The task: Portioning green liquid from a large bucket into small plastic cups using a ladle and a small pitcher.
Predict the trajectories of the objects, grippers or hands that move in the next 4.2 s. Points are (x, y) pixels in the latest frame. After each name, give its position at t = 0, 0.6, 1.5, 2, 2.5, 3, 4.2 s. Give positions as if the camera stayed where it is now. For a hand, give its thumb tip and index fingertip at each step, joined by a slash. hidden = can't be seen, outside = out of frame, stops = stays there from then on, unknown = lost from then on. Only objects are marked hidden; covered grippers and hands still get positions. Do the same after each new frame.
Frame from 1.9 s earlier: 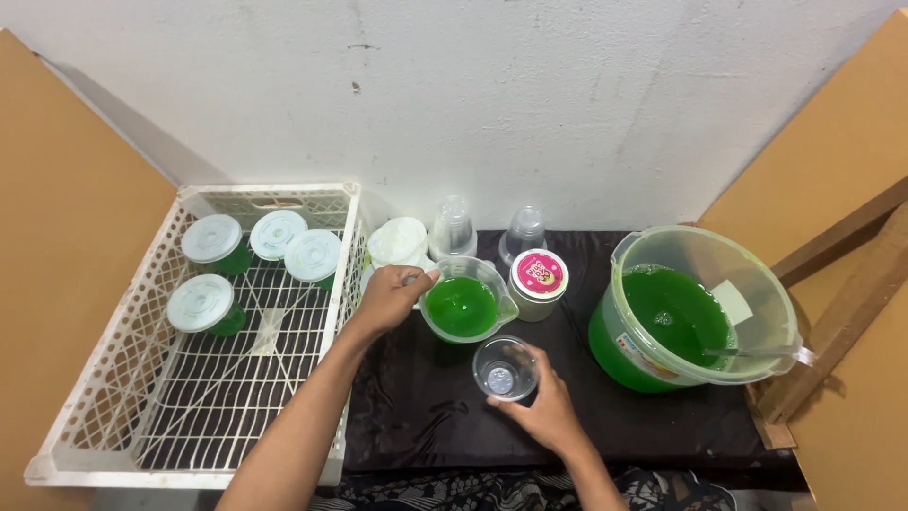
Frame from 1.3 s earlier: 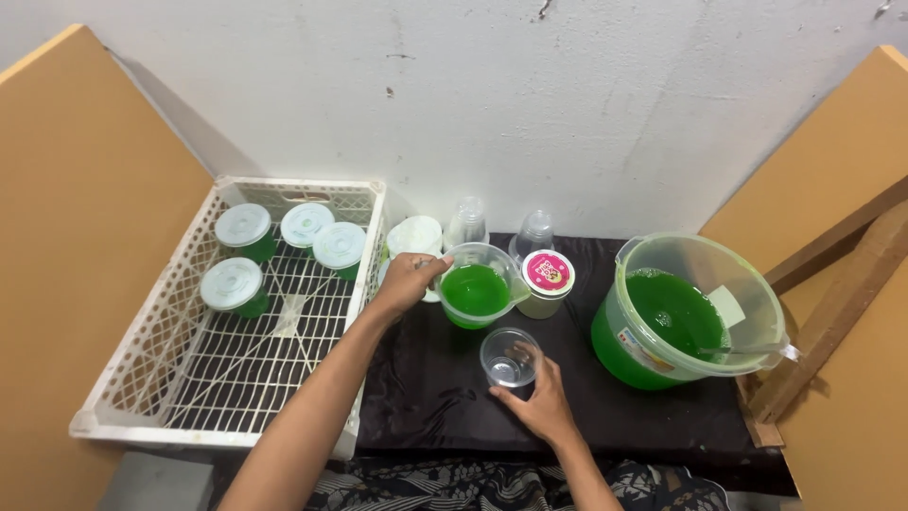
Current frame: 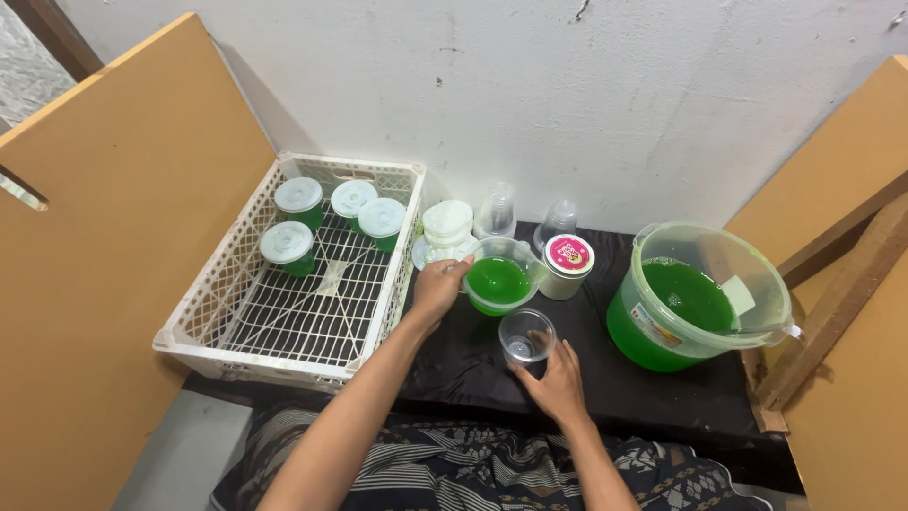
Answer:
small clear plastic pitcher: (501, 277) (529, 242) (553, 290) (560, 268) (555, 261) (567, 258) (576, 263)
clear plastic cup: (526, 338) (520, 312) stops
left hand: (470, 263)/(469, 282) (495, 224)/(494, 244) (549, 245)/(537, 254) (478, 289)/(479, 276) (514, 351)/(498, 312) (521, 353)/(504, 305) (526, 348)/(514, 300)
right hand: (509, 367)/(532, 334) (497, 351)/(536, 311) (608, 265)/(568, 271) (605, 261)/(574, 266) (584, 273)/(585, 249) (583, 282)/(599, 251) (583, 292)/(613, 258)

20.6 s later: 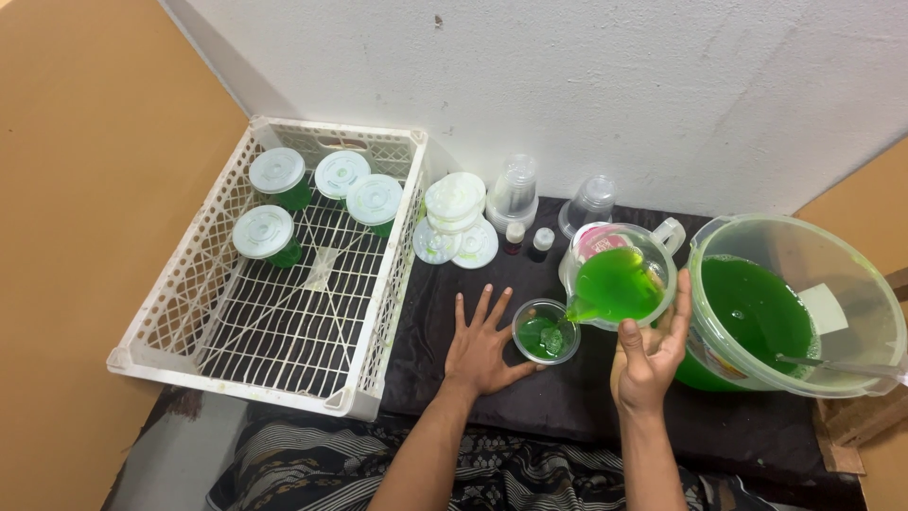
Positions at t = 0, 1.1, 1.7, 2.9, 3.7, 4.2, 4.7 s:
small clear plastic pitcher: (621, 280) (622, 278) (622, 278) (621, 279) (618, 281) (619, 297) (614, 304)
right hand: (623, 318)/(688, 276) (625, 317)/(690, 275) (621, 319)/(689, 276) (622, 317)/(690, 275) (620, 319)/(687, 278) (613, 333)/(684, 302) (608, 339)/(679, 313)

